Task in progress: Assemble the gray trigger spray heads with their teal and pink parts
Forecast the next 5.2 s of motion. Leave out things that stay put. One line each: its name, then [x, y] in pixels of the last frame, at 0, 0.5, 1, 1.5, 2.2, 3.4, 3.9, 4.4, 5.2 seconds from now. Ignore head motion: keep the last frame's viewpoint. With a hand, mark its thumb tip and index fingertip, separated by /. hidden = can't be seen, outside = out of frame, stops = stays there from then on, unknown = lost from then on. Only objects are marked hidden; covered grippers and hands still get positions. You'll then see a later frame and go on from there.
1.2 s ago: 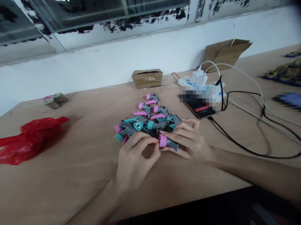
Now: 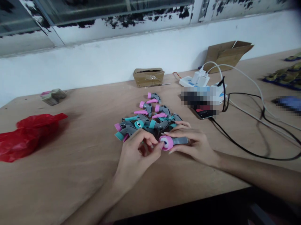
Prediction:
gray spray head with pink collar and trigger: [175, 142] [174, 147] [172, 145] [189, 117] [160, 111] [166, 105] hidden hidden hidden
gray spray head with pink collar and trigger: [154, 97] [154, 97] [154, 97] [154, 97] [154, 97] [154, 93] [199, 150] [177, 129] [170, 144]
left hand: [161, 145]/[158, 147] [161, 151]/[164, 149] [161, 148]/[162, 152] [152, 156]/[164, 152] [142, 145]/[143, 139] [153, 150]/[151, 135] [164, 157]/[163, 150] [167, 131]/[166, 131] [164, 146]/[164, 143]
right hand: [170, 152]/[165, 137] [172, 155]/[166, 141] [170, 153]/[166, 140] [179, 123]/[178, 111] [163, 125]/[160, 106] [147, 97]/[150, 91] [201, 166]/[189, 137] [172, 132]/[171, 125] [166, 150]/[158, 136]

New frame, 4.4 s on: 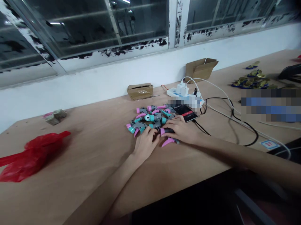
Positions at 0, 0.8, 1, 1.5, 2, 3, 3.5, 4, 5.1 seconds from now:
gray spray head with pink collar and trigger: [168, 133] [161, 146] [164, 148] [163, 147] [163, 144] [163, 145] [163, 145] [164, 128] [161, 121]
left hand: [159, 135]/[159, 136] [157, 147]/[157, 146] [158, 149]/[158, 150] [159, 149]/[161, 148] [154, 145]/[156, 147] [154, 145]/[155, 143] [154, 146]/[155, 146] [156, 145]/[157, 149] [129, 140]/[123, 132]
right hand: [163, 136]/[163, 130] [159, 150]/[151, 140] [160, 153]/[154, 144] [161, 152]/[155, 144] [159, 147]/[156, 139] [160, 150]/[156, 139] [159, 149]/[153, 139] [159, 128]/[163, 124] [157, 135]/[157, 135]

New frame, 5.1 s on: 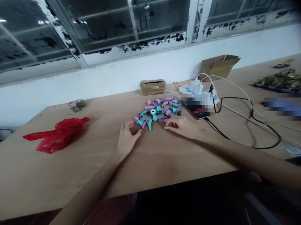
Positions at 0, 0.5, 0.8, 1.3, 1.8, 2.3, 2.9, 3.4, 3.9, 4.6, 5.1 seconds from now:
gray spray head with teal collar and trigger: [146, 121] [144, 119] [161, 131] [173, 138] [174, 143] [172, 143] [172, 141] [173, 131] [170, 136] [172, 138] [169, 138]
left hand: [139, 130]/[134, 122] [141, 121]/[138, 118] [157, 134]/[153, 127] [165, 137]/[164, 135] [165, 145]/[163, 139] [166, 145]/[165, 138] [161, 142]/[163, 145] [154, 131]/[155, 134] [163, 136]/[158, 140] [163, 139]/[163, 139] [161, 140]/[162, 142]
right hand: [167, 128]/[167, 128] [166, 132]/[164, 132] [169, 130]/[168, 125] [164, 145]/[164, 136] [165, 150]/[164, 142] [165, 146]/[164, 141] [167, 140]/[165, 137] [166, 137]/[166, 127] [166, 143]/[163, 132] [165, 142]/[163, 134] [162, 142]/[161, 136]

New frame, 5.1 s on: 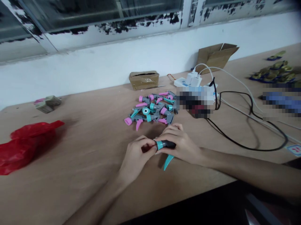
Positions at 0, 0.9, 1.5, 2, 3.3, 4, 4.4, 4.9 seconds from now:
gray spray head with teal collar and trigger: [167, 146] [151, 132] [153, 129] stops
gray spray head with pink collar and trigger: [135, 119] [150, 129] [162, 137] [166, 140] [166, 144] [167, 137] [171, 139] [171, 142]
right hand: [159, 151]/[156, 143] [152, 135]/[152, 125] [160, 141]/[155, 132] [164, 145]/[159, 136] [163, 147]/[160, 140] [164, 141]/[161, 133] [167, 147]/[162, 136] [168, 148]/[163, 139]

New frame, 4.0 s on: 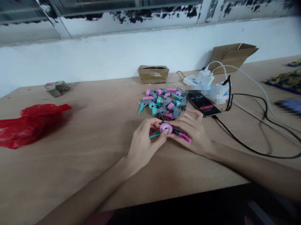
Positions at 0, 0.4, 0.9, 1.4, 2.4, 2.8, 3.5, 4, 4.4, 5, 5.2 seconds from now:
gray spray head with pink collar and trigger: [173, 131] [177, 132] [176, 136] [177, 133] [175, 138] [180, 123] [176, 135] [176, 137] stops
left hand: [164, 134]/[163, 127] [168, 141]/[171, 131] [168, 141]/[171, 132] [168, 140]/[172, 130] [164, 136]/[167, 138] [155, 134]/[161, 136] [167, 138]/[172, 140] [165, 139]/[167, 137] [163, 138]/[164, 135] [165, 139]/[167, 138] [164, 137]/[167, 139]
right hand: [169, 133]/[167, 126] [172, 140]/[168, 129] [173, 141]/[168, 132] [173, 141]/[167, 128] [173, 144]/[165, 134] [174, 133]/[170, 124] [172, 142]/[167, 130] [172, 144]/[167, 131] [172, 143]/[166, 130] [171, 144]/[166, 131] [170, 145]/[167, 133]

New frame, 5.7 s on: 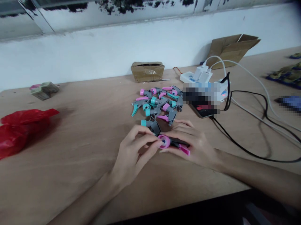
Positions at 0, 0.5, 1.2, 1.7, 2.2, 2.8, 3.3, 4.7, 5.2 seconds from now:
gray spray head with pink collar and trigger: [171, 142] [148, 127] [130, 133] stops
gray spray head with pink collar and trigger: [147, 94] [147, 94] [147, 94] [144, 86] [173, 133] [169, 148] [170, 157] [172, 153] [169, 148]
left hand: [160, 147]/[160, 142] [143, 136]/[138, 126] [126, 100]/[127, 105] [137, 88]/[135, 89] [168, 158]/[163, 157] [155, 148]/[159, 142] [161, 158]/[168, 146] [160, 157]/[164, 151] [154, 151]/[156, 152]
right hand: [165, 150]/[162, 138] [168, 160]/[166, 121] [167, 137]/[166, 128] [169, 127]/[168, 122] [169, 142]/[165, 122] [165, 154]/[161, 140] [166, 168]/[160, 151] [163, 160]/[168, 152] [161, 155]/[166, 147]

